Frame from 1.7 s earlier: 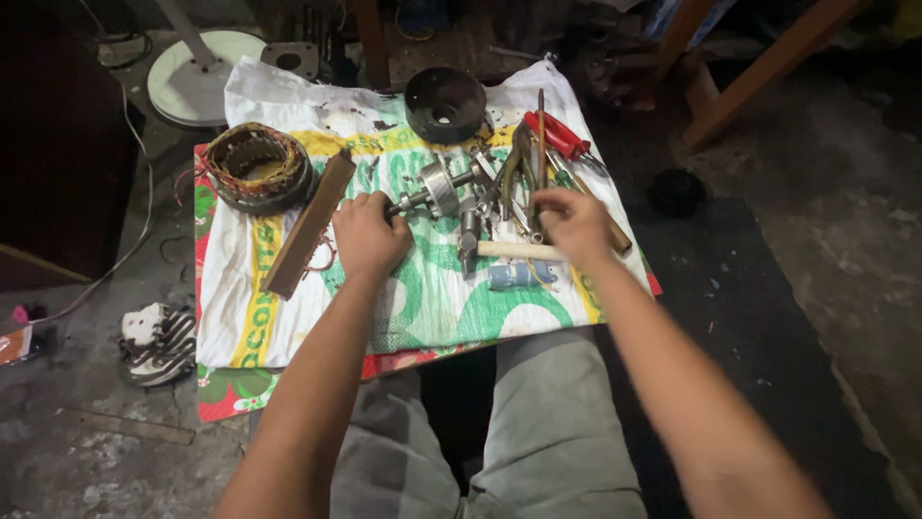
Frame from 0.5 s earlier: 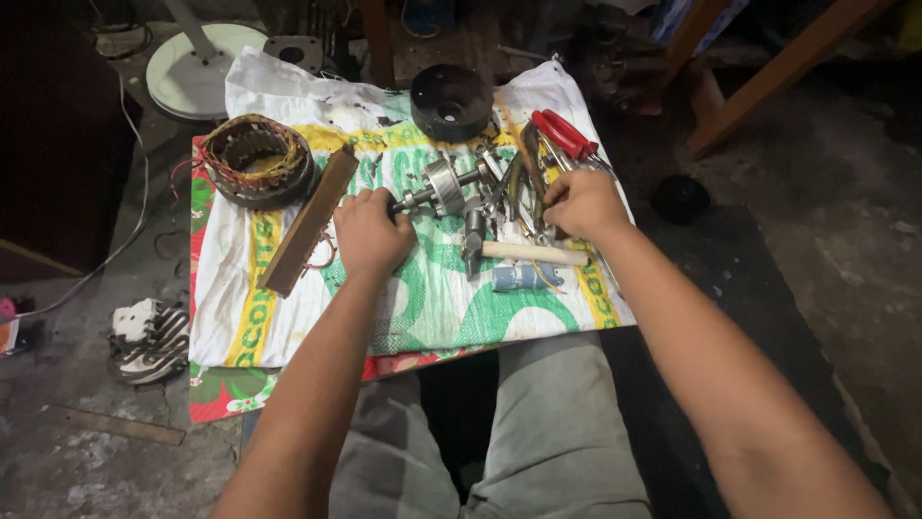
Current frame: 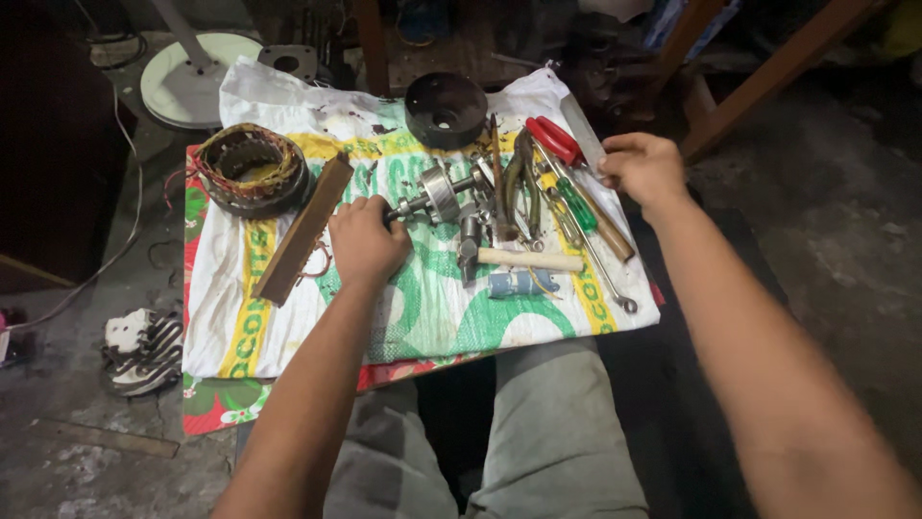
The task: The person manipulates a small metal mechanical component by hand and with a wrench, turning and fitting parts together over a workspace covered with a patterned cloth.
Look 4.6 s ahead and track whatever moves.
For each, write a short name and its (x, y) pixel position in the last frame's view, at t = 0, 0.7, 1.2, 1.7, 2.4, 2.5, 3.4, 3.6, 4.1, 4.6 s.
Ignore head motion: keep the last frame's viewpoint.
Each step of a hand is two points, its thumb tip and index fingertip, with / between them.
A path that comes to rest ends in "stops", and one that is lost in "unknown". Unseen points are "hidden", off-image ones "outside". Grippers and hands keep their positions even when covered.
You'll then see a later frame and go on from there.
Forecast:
flat steel file blade: (585, 137) (581, 104) (551, 171) (548, 171) (548, 171) (548, 171) (548, 171) hidden hidden hidden
long rusty rod-shaped tool: (498, 185) (498, 185) (498, 185) (498, 185) (499, 172) (497, 166) (598, 89) (551, 161) (513, 182) (550, 162)
thin yellow-handled brush: (496, 153) (496, 153) (496, 153) (496, 153) (496, 153) (496, 153) (496, 153) (496, 153) (496, 153) (546, 150)
pliers with olive handles: (520, 176) (520, 176) (520, 176) (520, 176) (516, 166) (514, 165) (539, 180) (539, 180) (509, 185) (529, 181)
right hand: (603, 163)/(604, 145) (603, 123)/(606, 98) (581, 199)/(579, 179) (509, 193)/(539, 172) (485, 215)/(517, 205) (490, 217)/(509, 204) (602, 157)/(602, 157) (555, 204)/(572, 188) (526, 224)/(532, 207) (560, 196)/(572, 178)

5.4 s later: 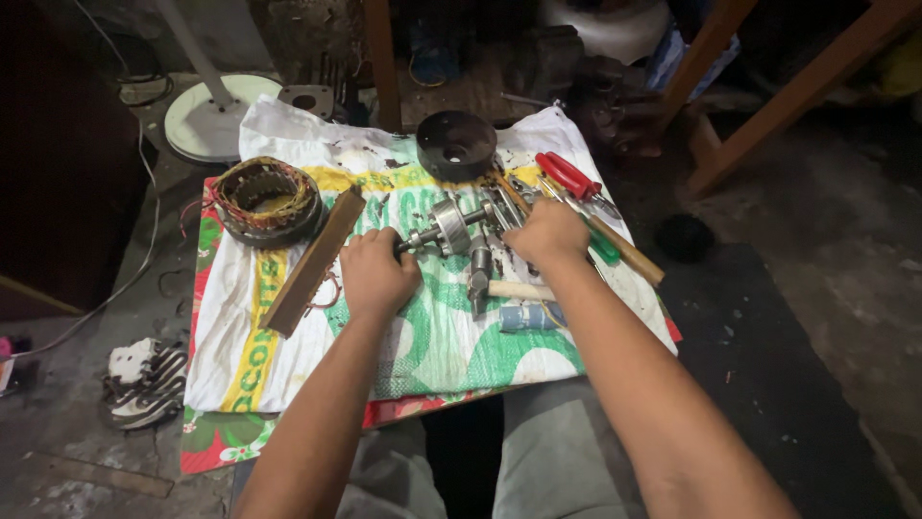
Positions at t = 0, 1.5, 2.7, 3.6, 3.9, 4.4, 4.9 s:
brown piece of sandpaper: hidden hidden hidden (463, 206) (440, 207) (446, 224) hidden
long rusty rod-shaped tool: (520, 202) (557, 210) stops
pliers with olive handles: (553, 202) (545, 222) stops
left hand: (406, 256)/(396, 249) (375, 195)/(367, 173) (398, 75)/(394, 76) (437, 185)/(439, 167) (433, 211)/(428, 198) (458, 264)/(443, 204) (451, 247)/(435, 207)
right hand: (506, 239)/(537, 222) (552, 238)/(562, 212) (556, 236)/(567, 217) (465, 194)/(465, 170) (452, 214)/(441, 203) (470, 256)/(446, 220) (413, 234)/(439, 190)

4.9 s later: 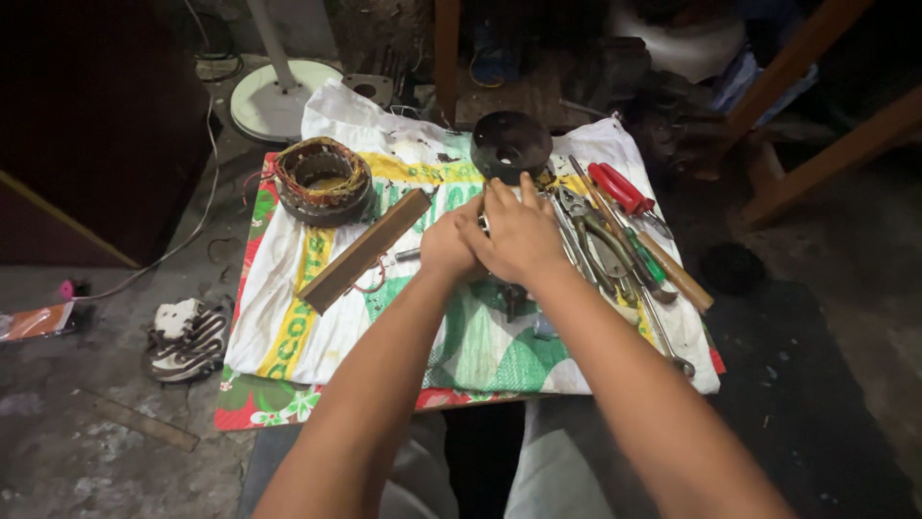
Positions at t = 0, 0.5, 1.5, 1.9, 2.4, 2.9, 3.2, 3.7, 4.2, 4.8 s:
metal motor rotor with shaft: (484, 231) (492, 226) (499, 232) (505, 225) (494, 233) stops
brown piece of sandpaper: hidden hidden hidden (518, 220) (511, 214) (504, 209) (500, 206) hidden hidden hidden
left hand: (496, 242)/(486, 201) (497, 251)/(492, 207) (500, 261)/(494, 211) (502, 262)/(492, 220) (497, 260)/(492, 218) (504, 235)/(494, 210) (502, 260)/(493, 219) (503, 266)/(492, 215) (504, 260)/(495, 214) (507, 247)/(495, 213)
right hand: (462, 224)/(492, 185) (472, 248)/(505, 199) (503, 206)/(503, 196) (510, 251)/(524, 211) (497, 201)/(501, 201) (489, 235)/(511, 205) (482, 203)/(498, 192) (505, 203)/(504, 191) stops

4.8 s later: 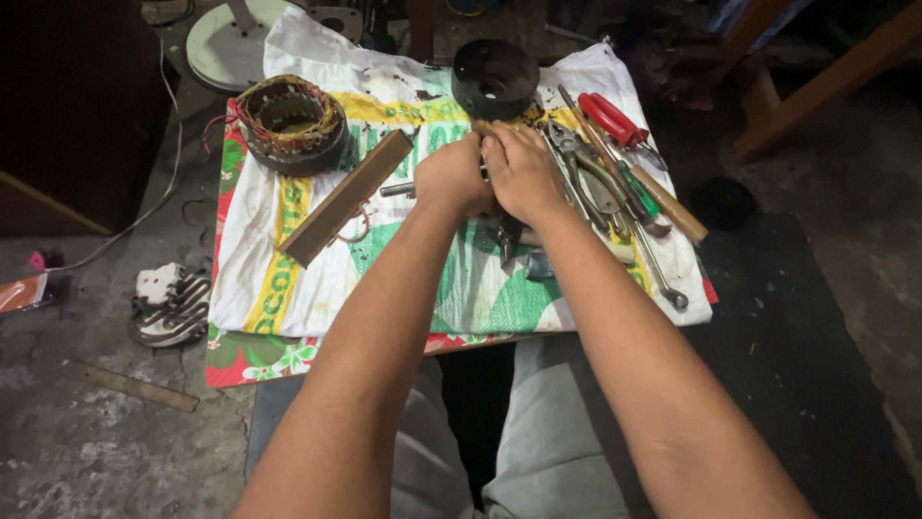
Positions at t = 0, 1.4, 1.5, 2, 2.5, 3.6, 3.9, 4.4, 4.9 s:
left hand: (493, 185)/(480, 150) (489, 203)/(475, 147) (488, 206)/(473, 153) (490, 195)/(477, 153) (496, 194)/(478, 150) (492, 180)/(481, 148) (488, 188)/(476, 168) (491, 209)/(480, 176) (493, 208)/(482, 168)
right hand: (491, 143)/(493, 126) (477, 143)/(477, 132) (478, 143)/(479, 139) (483, 148)/(483, 136) (502, 175)/(495, 141) (477, 152)/(486, 128) (479, 154)/(488, 130) (469, 136)/(480, 148) (499, 190)/(506, 152)

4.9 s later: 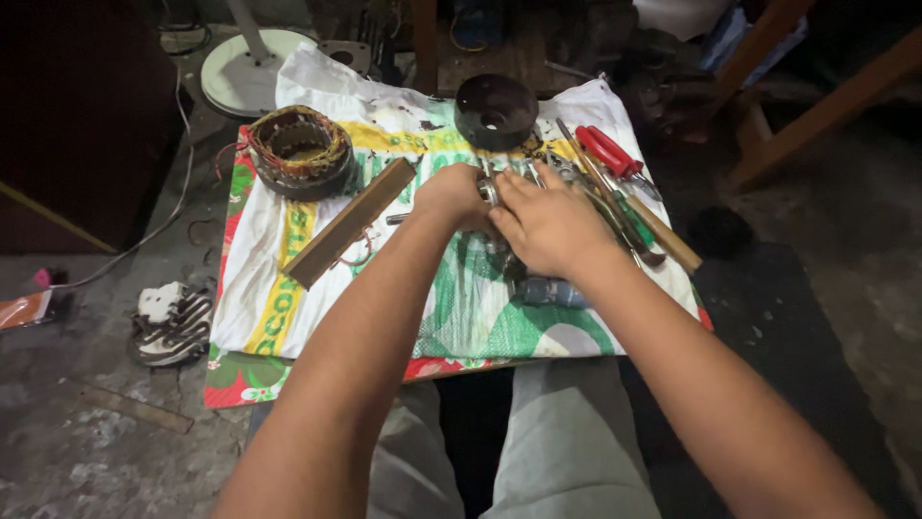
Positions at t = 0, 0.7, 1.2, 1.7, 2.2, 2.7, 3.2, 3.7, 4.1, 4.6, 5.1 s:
left hand: (495, 235)/(484, 195) (494, 238)/(483, 200) (494, 240)/(487, 195) (498, 240)/(480, 194) (496, 243)/(477, 199) (530, 161)/(512, 129) (548, 175)/(545, 160) (550, 171)/(535, 165) (547, 171)/(522, 167) (554, 171)/(527, 157) (546, 152)/(544, 151)
right hand: (500, 217)/(508, 180) (478, 186)/(494, 158) (481, 183)/(487, 169) (576, 158)/(571, 143) (572, 162)/(577, 148) (553, 169)/(556, 154) (559, 173)/(560, 149) (559, 169)/(559, 150) (554, 172)/(557, 151) (576, 167)/(569, 145) (564, 168)/(567, 151)

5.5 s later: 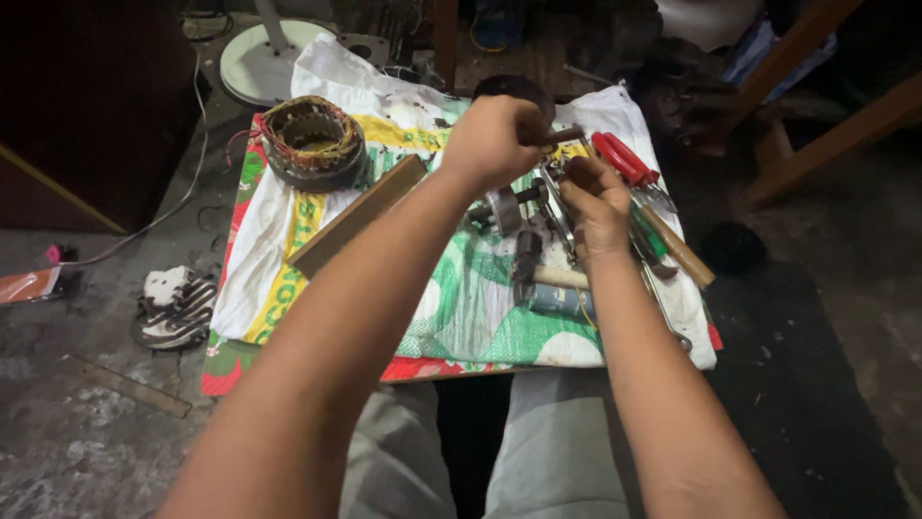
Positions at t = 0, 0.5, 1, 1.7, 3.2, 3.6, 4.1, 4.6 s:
brown piece of sandpaper: (553, 137) (509, 181) (508, 184) (530, 190) (511, 188) (515, 189) hidden hidden
left hand: (534, 154)/(540, 136) (504, 187)/(514, 184) (488, 204)/(498, 188) (507, 213)/(519, 189) (533, 200)/(518, 177) (511, 217)/(503, 169) (508, 226)/(515, 162) (516, 230)/(529, 150)
right hand: (567, 188)/(579, 160) (555, 198)/(564, 171) (534, 225)/(532, 181) (533, 214)/(533, 178) (526, 210)/(531, 196) (523, 212)/(527, 201) (527, 206)/(531, 196) (528, 207)/(532, 192)

